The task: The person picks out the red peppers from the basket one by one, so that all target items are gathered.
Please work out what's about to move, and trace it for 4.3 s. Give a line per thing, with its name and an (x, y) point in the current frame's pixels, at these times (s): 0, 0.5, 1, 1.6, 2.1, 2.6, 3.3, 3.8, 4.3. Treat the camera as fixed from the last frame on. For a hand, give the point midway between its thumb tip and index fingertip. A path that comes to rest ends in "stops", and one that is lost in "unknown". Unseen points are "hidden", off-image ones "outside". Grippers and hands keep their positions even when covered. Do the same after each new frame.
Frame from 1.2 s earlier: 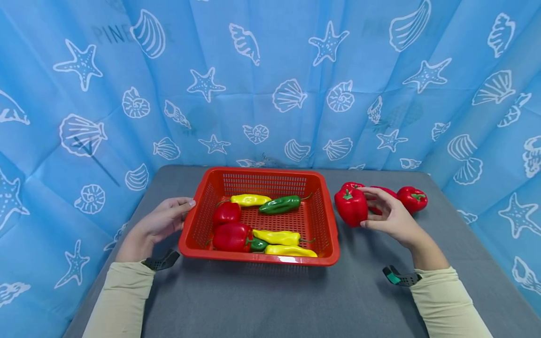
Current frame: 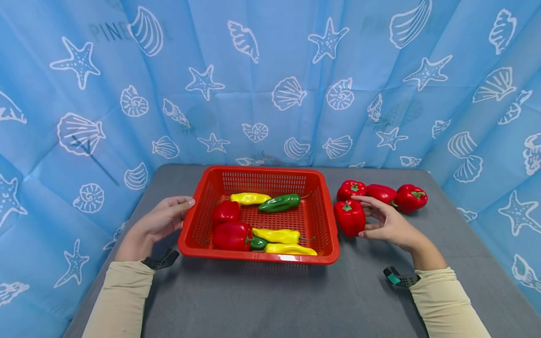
right hand: (362, 215) (362, 222) (364, 223) (365, 222) (366, 221) (367, 211) (354, 185) (324, 171) (285, 166)

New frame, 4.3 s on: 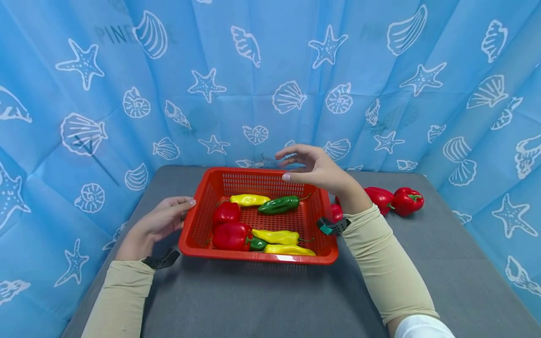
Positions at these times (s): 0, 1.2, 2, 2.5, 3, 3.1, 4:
right hand: (286, 167) (242, 191) (234, 205) (233, 209) stops

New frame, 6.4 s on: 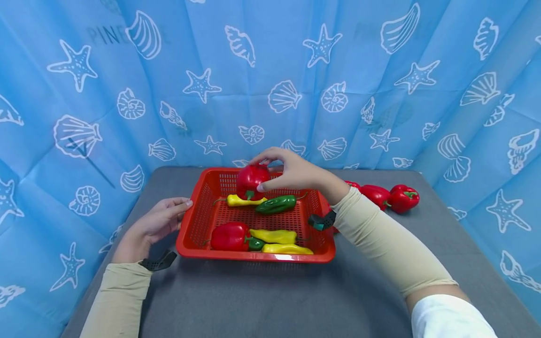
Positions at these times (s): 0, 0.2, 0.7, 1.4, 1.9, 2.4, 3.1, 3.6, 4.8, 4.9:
red bell pepper: (253, 181) (262, 177) (281, 175) (319, 174) (335, 182) (346, 191) (356, 199) (363, 204) (365, 211) (365, 211)
right hand: (261, 177) (271, 173) (292, 170) (332, 170) (349, 176) (361, 186) (370, 195) (378, 198) (380, 205) (380, 206)

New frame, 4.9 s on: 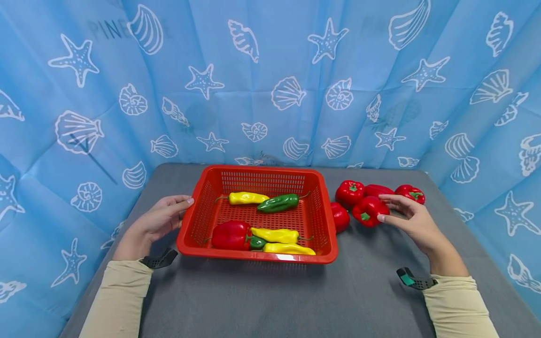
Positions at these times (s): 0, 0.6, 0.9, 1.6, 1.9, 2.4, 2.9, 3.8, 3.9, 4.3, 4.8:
red bell pepper: (369, 211) (370, 214) (369, 216) (369, 220) stops
right hand: (385, 206) (383, 209) (382, 210) (382, 212) (384, 212) (384, 210) (383, 204) (363, 179) (357, 176) (338, 163) (306, 158)

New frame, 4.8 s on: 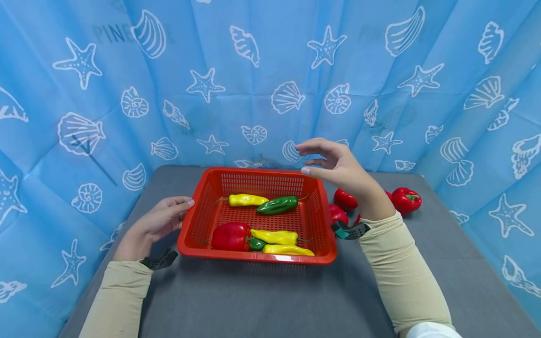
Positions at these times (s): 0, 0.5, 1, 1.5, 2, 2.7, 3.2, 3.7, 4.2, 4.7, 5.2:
right hand: (306, 160) (266, 177) (246, 191) (240, 205) (238, 212) (237, 222) (237, 228) (238, 233) stops

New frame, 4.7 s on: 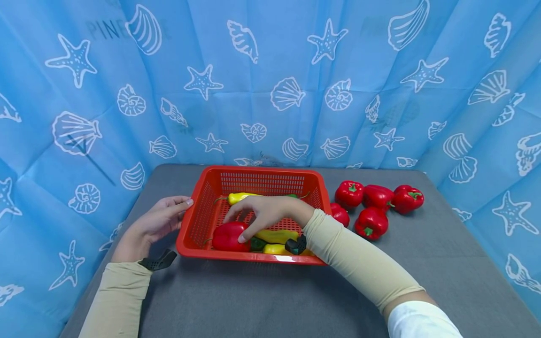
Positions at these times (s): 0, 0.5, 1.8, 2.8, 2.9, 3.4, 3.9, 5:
red bell pepper: (231, 237) (230, 236) hidden (232, 237) (232, 237) (237, 225) (264, 209) (348, 191)

